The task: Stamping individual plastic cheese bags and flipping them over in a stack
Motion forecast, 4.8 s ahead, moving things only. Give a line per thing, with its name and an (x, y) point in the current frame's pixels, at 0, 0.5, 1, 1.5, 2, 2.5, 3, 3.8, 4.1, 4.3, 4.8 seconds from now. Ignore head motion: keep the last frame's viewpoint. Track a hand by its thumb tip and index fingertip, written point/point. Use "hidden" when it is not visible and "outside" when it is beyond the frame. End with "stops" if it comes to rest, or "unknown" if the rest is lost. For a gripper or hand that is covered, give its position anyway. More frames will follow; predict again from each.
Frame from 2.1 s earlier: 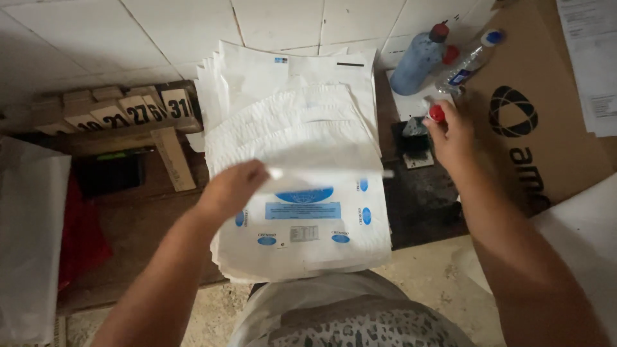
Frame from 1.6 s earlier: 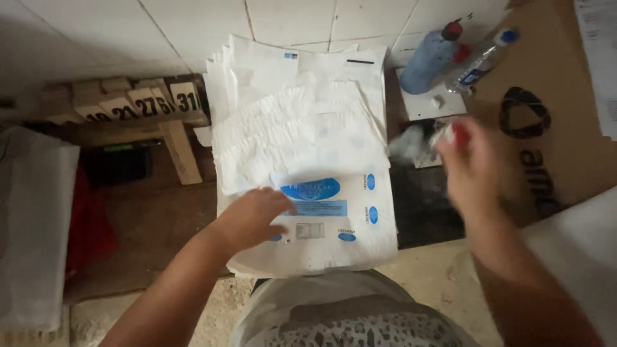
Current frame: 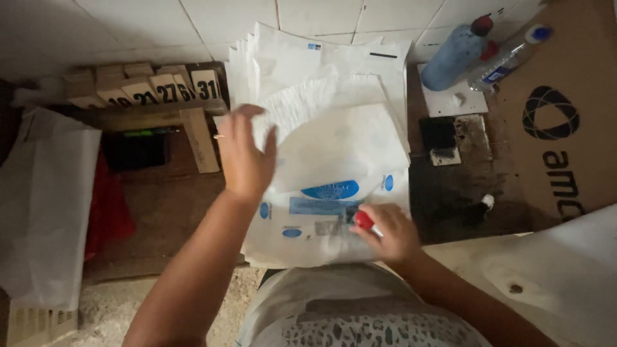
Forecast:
red-handled date stamp: (359, 218) (426, 157) (463, 125) (456, 120) (366, 222) (380, 206) (470, 232) (355, 223) (365, 203) (423, 178) (473, 123)
white printed cheese bag: (325, 204) (325, 204) (329, 152) (329, 153) hidden hidden hidden hidden hidden hidden hidden
white printed cheese bag: hidden hidden (326, 201) (326, 201) (326, 201) (326, 201) (325, 204) (325, 153) (322, 150) (322, 150) hidden
white printed cheese bag: hidden hidden hidden hidden hidden hidden hidden (324, 203) (324, 203) (324, 203) (328, 174)
left hand: (278, 133)/(270, 118) (291, 244)/(292, 236) (270, 154)/(268, 148) (313, 220)/(321, 213) (305, 271)/(325, 235) (285, 260)/(300, 245) (273, 244)/(279, 246) (273, 159)/(271, 134) (286, 277)/(311, 242) (280, 268)/(301, 243) (269, 169)/(264, 176)
right hand: (357, 229)/(363, 207) (431, 159)/(447, 137) (462, 125)/(477, 107) (455, 122)/(467, 104) (365, 232)/(372, 209) (383, 217)/(390, 194) (491, 244)/(504, 219) (353, 234)/(360, 213) (365, 208)/(373, 187) (431, 181)/(444, 157) (477, 126)/(490, 106)

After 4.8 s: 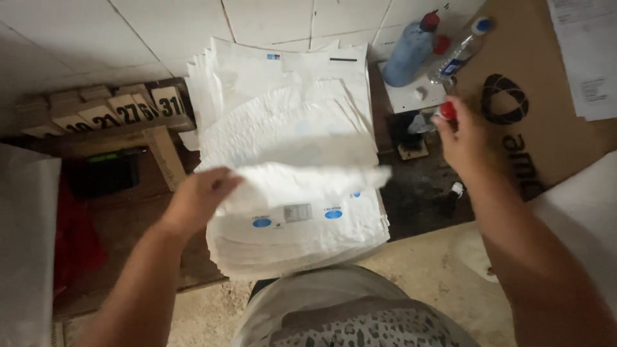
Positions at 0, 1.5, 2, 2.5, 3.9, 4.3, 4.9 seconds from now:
red-handled date stamp: (433, 118) (377, 149) (424, 113) (421, 105) (329, 195) (341, 164) (422, 111)
left hand: (239, 181)/(236, 188) (274, 247)/(283, 227) (260, 226)/(262, 221) (261, 215)/(255, 207) (270, 188)/(270, 188) (269, 187)/(266, 185) (271, 184)/(262, 164)
right hand: (436, 120)/(447, 99) (386, 149)/(394, 129) (426, 114)/(436, 96) (426, 102)/(436, 84) (328, 206)/(332, 184) (342, 165)/(348, 143) (422, 115)/(433, 94)

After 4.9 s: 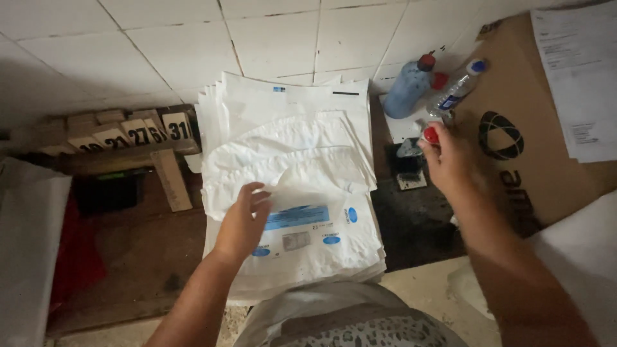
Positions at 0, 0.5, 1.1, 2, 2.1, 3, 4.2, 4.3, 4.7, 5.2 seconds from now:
red-handled date stamp: (419, 142) (415, 139) (339, 227) (342, 225) (323, 227) (426, 143) (317, 211) (323, 202) (348, 216) (324, 201)
white printed cheese bag: (294, 220) (294, 220) (287, 190) hidden hidden hidden hidden hidden hidden hidden
white printed cheese bag: hidden hidden (292, 225) (296, 193) (290, 191) hidden hidden hidden hidden hidden
white printed cheese bag: hidden hidden hidden (289, 234) (289, 234) (293, 227) (284, 190) (284, 190) hidden hidden
white printed cheese bag: hidden hidden hidden hidden hidden hidden (295, 234) (295, 234) (292, 212) (294, 196)
left hand: (269, 207)/(262, 187) (275, 266)/(282, 247) (259, 199)/(256, 193) (262, 205)/(261, 196) (248, 180)/(245, 170) (263, 267)/(267, 267) (273, 261)/(278, 241) (275, 259)/(277, 245) (269, 223)/(269, 221) (277, 255)/(285, 238)
right hand: (419, 145)/(430, 126) (413, 140)/(422, 123) (340, 240)/(343, 212) (345, 232)/(349, 202) (321, 237)/(324, 212) (427, 144)/(437, 125) (315, 217)/(317, 195) (323, 202)/(326, 180) (351, 223)/(359, 194) (327, 203)/(330, 180)

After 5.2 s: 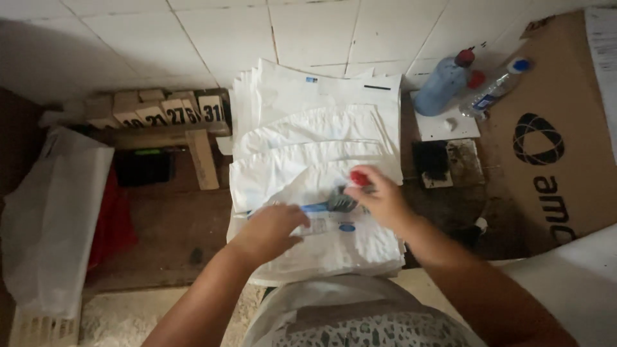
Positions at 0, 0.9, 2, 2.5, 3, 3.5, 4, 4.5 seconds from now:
red-handled date stamp: (348, 190) (448, 138) (340, 196) (362, 182) (459, 136) (450, 138) (454, 132) (345, 222)
white printed cheese bag: hidden hidden (311, 213) (311, 213) (311, 213) (311, 213) (315, 219) (320, 183)
left hand: (298, 238)/(306, 222) (289, 243)/(294, 233) unknown
right hand: (350, 192)/(356, 170) (444, 144)/(457, 124) (334, 198)/(341, 176) (367, 181)/(372, 163) (464, 135)/(472, 120) (452, 139)/(457, 122) (457, 130)/(467, 114) (342, 231)/(346, 207)

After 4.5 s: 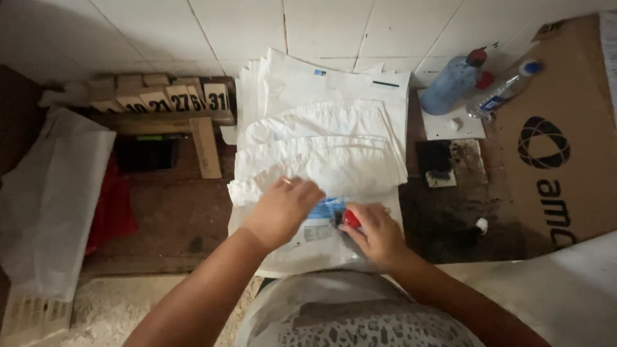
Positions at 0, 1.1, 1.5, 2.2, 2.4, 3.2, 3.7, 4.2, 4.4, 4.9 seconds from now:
red-handled date stamp: (346, 219) (343, 221) (440, 162) (454, 138) (451, 137) (360, 180) (377, 216) (347, 219) (353, 202) (470, 144)
white printed cheese bag: hidden hidden (319, 222) (325, 205) (320, 174) (314, 172) hidden hidden hidden hidden
white printed cheese bag: hidden hidden hidden (325, 219) (325, 219) (325, 219) (320, 198) (319, 184) (319, 184) hidden
left hand: (309, 205)/(318, 199) (320, 234)/(319, 229) (268, 275)/(289, 249) (270, 200)/(268, 196) (264, 166)/(259, 159) (286, 238)/(285, 231) (283, 205)/(282, 202) (307, 230)/(311, 215) (286, 258)/(294, 236) (286, 233)/(285, 230)
right hand: (342, 228)/(347, 205) (341, 230)/(346, 207) (449, 160)/(459, 144) (453, 140)/(467, 120) (450, 137)/(463, 119) (362, 183)/(369, 161) (383, 225)/(393, 196) (344, 226)/(349, 207) (351, 208)/(356, 185) (470, 148)/(488, 128)

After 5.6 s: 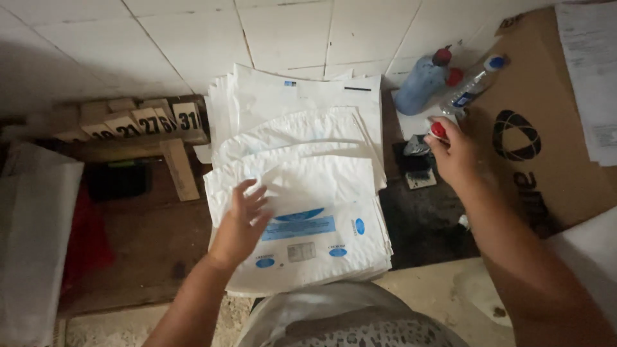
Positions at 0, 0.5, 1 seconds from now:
red-handled date stamp: (426, 138) (369, 196) (323, 232)
left hand: (270, 216)/(254, 184) (298, 245)/(290, 202) (290, 259)/(286, 210)
right hand: (423, 142)/(432, 122) (372, 200)/(384, 171) (319, 239)/(320, 218)

